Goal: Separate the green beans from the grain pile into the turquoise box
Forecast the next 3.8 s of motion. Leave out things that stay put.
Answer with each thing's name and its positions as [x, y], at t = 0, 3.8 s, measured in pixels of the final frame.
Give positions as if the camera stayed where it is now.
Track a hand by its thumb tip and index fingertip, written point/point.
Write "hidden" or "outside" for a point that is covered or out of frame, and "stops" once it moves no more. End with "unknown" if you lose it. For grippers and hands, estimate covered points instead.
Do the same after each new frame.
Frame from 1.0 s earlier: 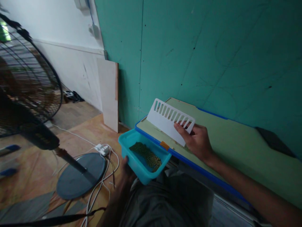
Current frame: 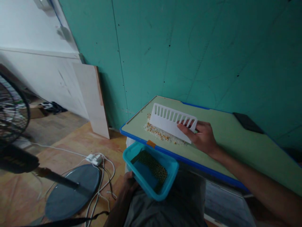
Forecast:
white slotted plastic scraper: [173, 122] [160, 130]
right hand: [176, 124]/[174, 127] [166, 135]/[164, 136]

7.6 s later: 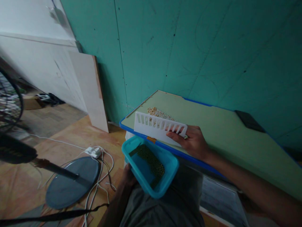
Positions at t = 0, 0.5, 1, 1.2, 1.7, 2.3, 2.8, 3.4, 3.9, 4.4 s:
white slotted plastic scraper: [160, 128] [162, 125] [161, 127] [160, 128] [159, 128] [165, 119] [174, 111] [171, 116] [165, 121] [164, 123]
right hand: [166, 133]/[164, 135] [168, 130]/[165, 131] [167, 133]/[164, 134] [167, 134]/[164, 134] [165, 134]/[164, 135] [170, 124]/[168, 126] [178, 113]/[182, 121] [175, 118]/[176, 123] [171, 123]/[172, 128] [170, 126]/[171, 131]

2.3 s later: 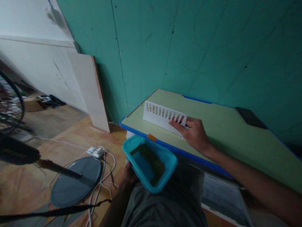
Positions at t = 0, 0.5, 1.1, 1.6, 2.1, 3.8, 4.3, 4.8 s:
white slotted plastic scraper: [164, 117] [173, 109] [170, 114] [165, 119] [163, 122] [162, 125] [161, 127] [157, 128]
right hand: [169, 122]/[168, 124] [178, 111]/[181, 119] [174, 116]/[176, 121] [170, 121]/[171, 126] [169, 124]/[170, 129] [167, 130]/[168, 138] [166, 133]/[167, 142] [165, 134]/[163, 137]

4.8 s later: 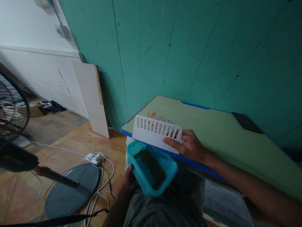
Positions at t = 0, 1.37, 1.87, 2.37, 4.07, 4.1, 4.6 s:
white slotted plastic scraper: [157, 133] [167, 124] [161, 118] [162, 111] [168, 129] stops
right hand: [164, 139]/[162, 142] [171, 127]/[171, 122] [167, 121]/[169, 118] [167, 113]/[170, 111] [172, 129]/[175, 131] stops

